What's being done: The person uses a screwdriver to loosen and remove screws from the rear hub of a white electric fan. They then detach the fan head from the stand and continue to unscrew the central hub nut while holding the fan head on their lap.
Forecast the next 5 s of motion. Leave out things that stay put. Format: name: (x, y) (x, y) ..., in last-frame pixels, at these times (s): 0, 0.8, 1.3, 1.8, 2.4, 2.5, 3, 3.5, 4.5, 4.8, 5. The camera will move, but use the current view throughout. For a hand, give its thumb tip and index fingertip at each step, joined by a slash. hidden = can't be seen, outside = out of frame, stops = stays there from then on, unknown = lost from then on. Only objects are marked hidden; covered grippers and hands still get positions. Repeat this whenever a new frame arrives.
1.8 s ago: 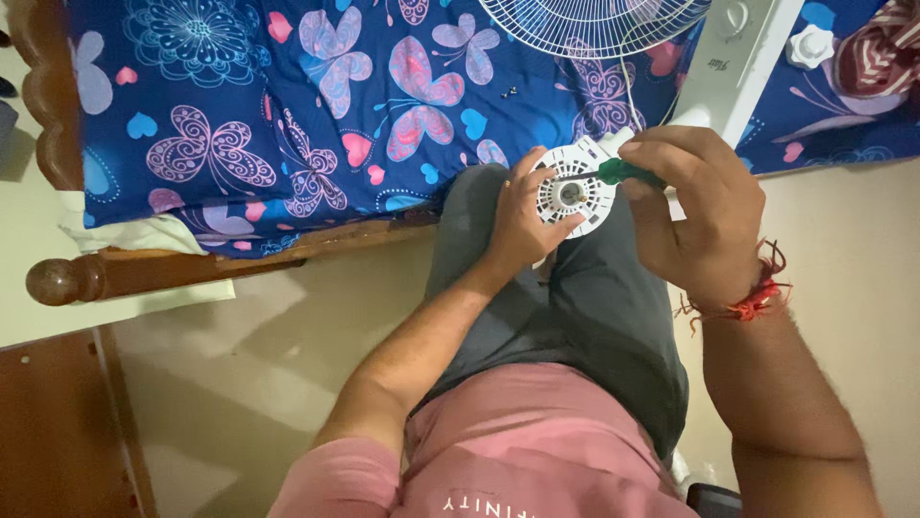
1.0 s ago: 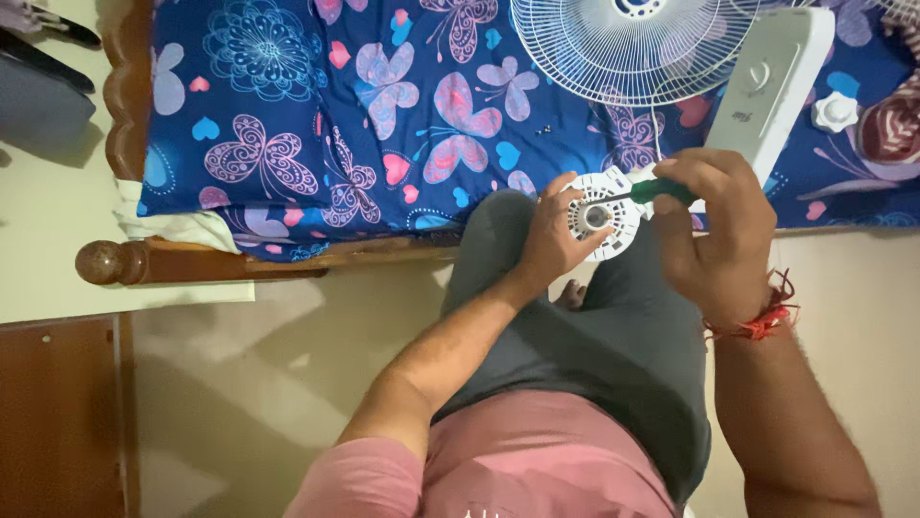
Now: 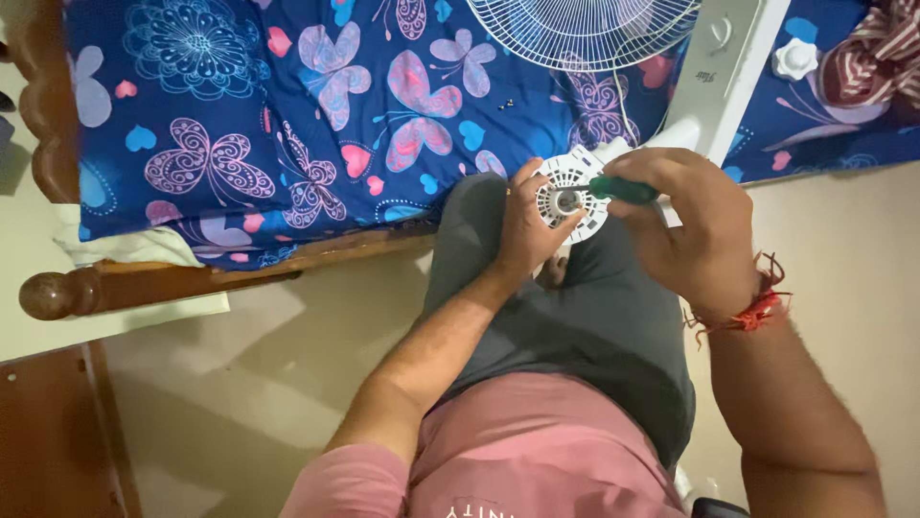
green-handled screwdriver: (607, 187) (608, 194) (614, 197) (620, 189) (630, 193) (631, 194) (618, 195) (606, 202) (611, 201) (595, 203) (591, 206)
right hand: (614, 197)/(624, 172) (631, 202)/(630, 180) (643, 204)/(640, 182) (645, 194)/(649, 171) (657, 195)/(671, 177) (659, 194)/(674, 176) (625, 210)/(646, 172) (630, 227)/(605, 207) (624, 221)/(627, 196) (601, 226)/(608, 205) (624, 248)/(610, 228)

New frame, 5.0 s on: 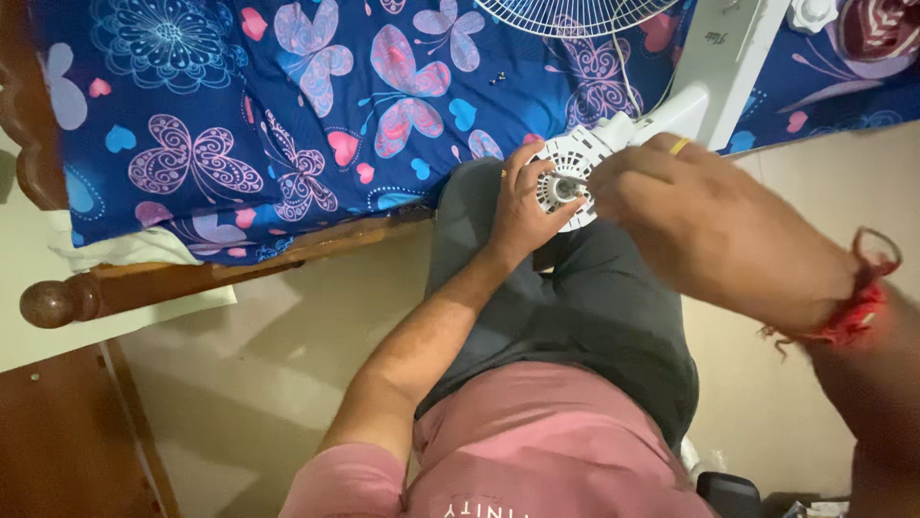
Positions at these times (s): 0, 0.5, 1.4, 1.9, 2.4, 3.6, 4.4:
green-handled screwdriver: (585, 181) (594, 171) (683, 140) (737, 120) hidden (738, 110) (745, 92)
white fan body (motor head and stand): (578, 168) (579, 164) (558, 168) (583, 173) (578, 176) (559, 172) (551, 176)
left hand: (581, 199)/(550, 164) (582, 202)/(550, 163) (580, 206)/(551, 164) (580, 203)/(551, 159) (573, 206)/(548, 166) (556, 202)/(536, 171) (550, 212)/(529, 170)
right hand: (623, 225)/(606, 204) (632, 205)/(619, 196) (607, 211)/(579, 184) (727, 139)/(742, 87) outside (760, 70)/(737, 55) (531, 238)/(572, 175)

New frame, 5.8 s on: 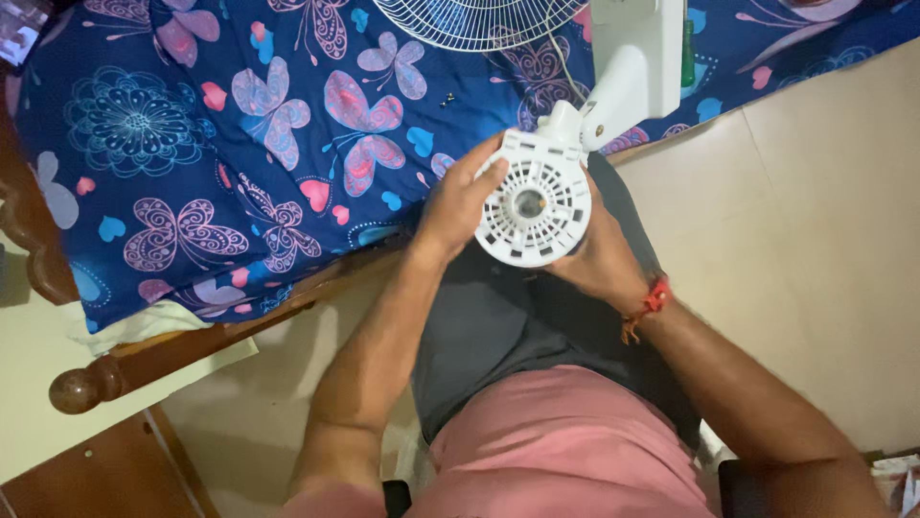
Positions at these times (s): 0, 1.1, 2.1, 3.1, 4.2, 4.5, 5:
white fan body (motor head and stand): (538, 184) (533, 242) (555, 240) (522, 117) (533, 129) (532, 129) (515, 134)
left hand: (504, 167)/(513, 140) (551, 149)/(562, 137) (571, 168)/(543, 131) (467, 79)/(434, 74) (526, 113)/(517, 90) (501, 114)/(468, 91) (435, 87)/(474, 78)
right hand: (524, 257)/(568, 159) (561, 298)/(566, 207) (561, 284)/(563, 282) (555, 136)/(548, 125) (557, 146)/(552, 138) (556, 140)/(555, 135) (539, 141)/(539, 136)

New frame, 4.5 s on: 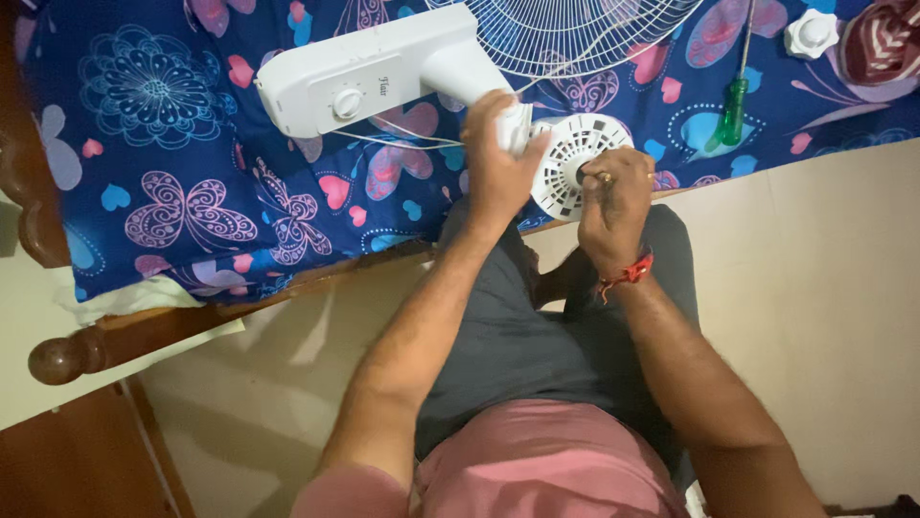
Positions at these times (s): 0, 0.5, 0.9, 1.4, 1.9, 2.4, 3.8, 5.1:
white fan body (motor head and stand): (566, 158) (546, 158) (544, 167) (518, 164) (563, 190) (573, 168) (590, 179) (584, 186)
left hand: (536, 137)/(506, 109) (471, 96)/(511, 92) (445, 136)/(473, 122) (428, 180)/(456, 161) (472, 215)/(491, 194) (487, 183)/(498, 170) (591, 153)/(557, 127) (582, 163)/(559, 138)
right hand: (589, 174)/(590, 170) (572, 172)/(573, 167) (576, 169)/(579, 170) (544, 157)/(545, 154) (595, 177)/(598, 177) (604, 151)/(600, 153) (612, 185)/(611, 180) (595, 192)/(600, 191)

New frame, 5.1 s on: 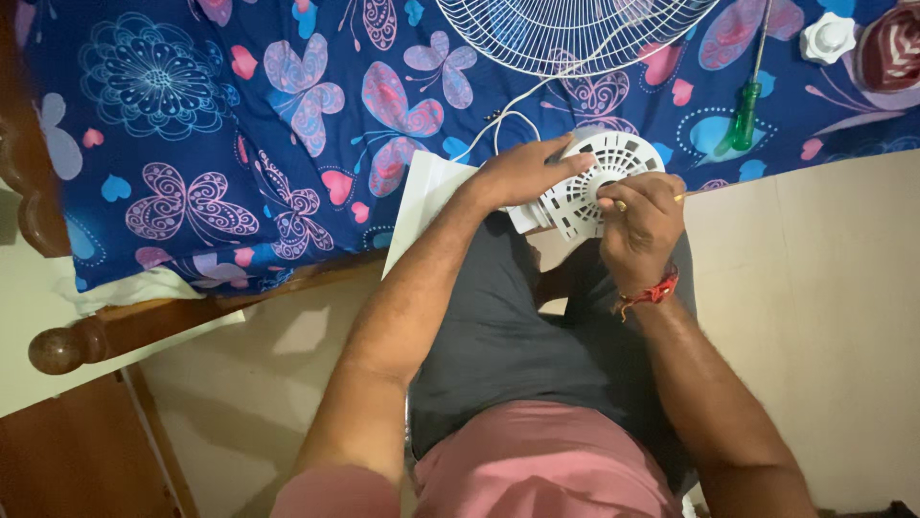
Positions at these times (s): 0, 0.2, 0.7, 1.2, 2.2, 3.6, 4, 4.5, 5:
white fan body (motor head and stand): (589, 187) (585, 186) (597, 186) (584, 220) (696, 400) (693, 371) (688, 382) (686, 378) (683, 372)
small metal screw: (496, 112) (496, 112) (496, 112) (496, 112) (496, 112) (496, 112) (497, 107) (557, 153) (653, 226)
left hand: (588, 163)/(565, 136) (585, 162)/(566, 136) (597, 160)/(569, 137) (578, 195)/(539, 167) (702, 380)/(669, 303) (700, 349)/(672, 288) (697, 359)/(671, 297) (692, 353)/(663, 293) (678, 346)/(651, 304)
right hand: (600, 194)/(606, 194) (598, 194)/(601, 193) (613, 189)/(617, 190) (605, 227)/(614, 227) (716, 445)/(731, 424) (515, 112)/(512, 104) (498, 113)/(496, 101) (499, 97)/(499, 95) (549, 101)/(565, 118)

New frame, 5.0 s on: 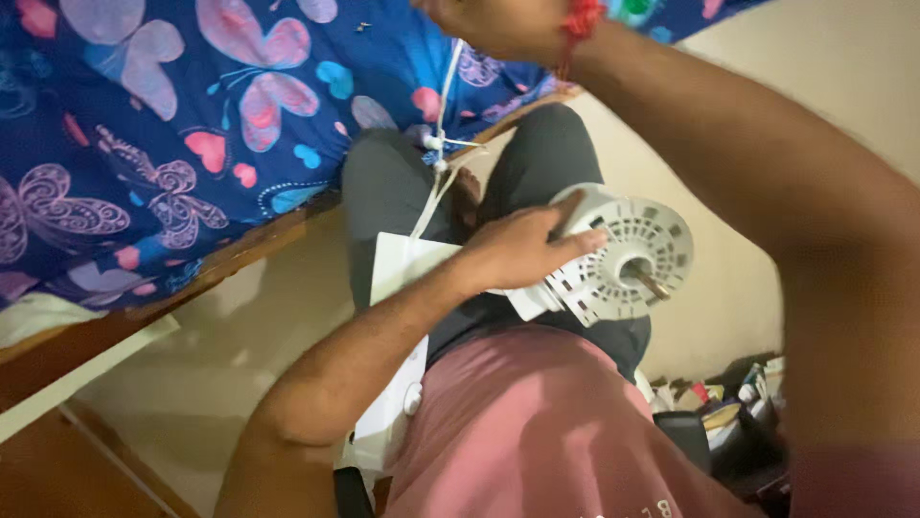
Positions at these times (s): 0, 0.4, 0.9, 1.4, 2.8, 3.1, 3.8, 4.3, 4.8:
white fan body (motor head and stand): (611, 263) (607, 264) (585, 274) (589, 275) (595, 269) (595, 268) (589, 266) stops
small metal screw: (538, 109) (671, 177) (691, 288) (670, 295) (656, 278) (655, 277) (653, 274) (659, 280) (671, 286)
left hand: (600, 238)/(573, 206) (599, 239)/(575, 186) (575, 252)/(561, 198) (580, 255)/(567, 198) (589, 249)/(569, 193) (590, 248)/(570, 191) (585, 245)/(567, 190) stops
right hand: (418, 0)/(443, 20) (667, 165)/(665, 152) (669, 273)/(673, 268) (655, 283)/(649, 272) (668, 271)/(646, 257) (663, 270)/(645, 258) (647, 265)/(644, 257) (651, 269)/(638, 259) (649, 272)/(649, 260)

